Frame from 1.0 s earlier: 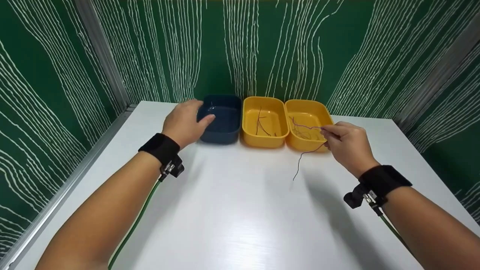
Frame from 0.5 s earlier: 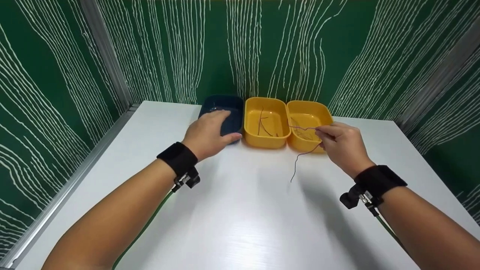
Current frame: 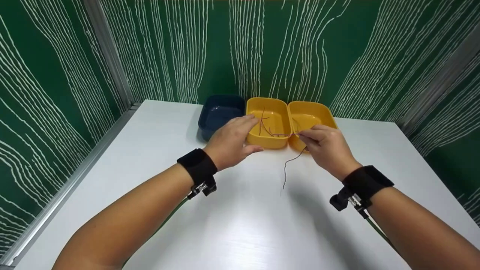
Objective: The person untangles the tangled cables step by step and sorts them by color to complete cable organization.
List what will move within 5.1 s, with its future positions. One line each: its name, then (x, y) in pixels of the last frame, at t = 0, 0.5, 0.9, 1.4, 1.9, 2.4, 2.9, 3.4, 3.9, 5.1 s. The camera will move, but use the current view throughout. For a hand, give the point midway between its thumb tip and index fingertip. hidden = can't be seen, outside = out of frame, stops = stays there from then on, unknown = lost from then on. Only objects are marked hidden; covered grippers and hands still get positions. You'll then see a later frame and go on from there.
thin purple wire: (305, 149) (290, 154) (288, 154) (282, 139) (267, 136) (263, 136) (263, 131) (263, 119) (268, 111) (276, 104)
left hand: (271, 132) (281, 144) (276, 144) (261, 136) (249, 130) (241, 133) (243, 135) (244, 129) (240, 121) unknown
right hand: (308, 136) (292, 143) (290, 143) (293, 145) (295, 147) (296, 147) (295, 139) (298, 127) (305, 122) (307, 121)

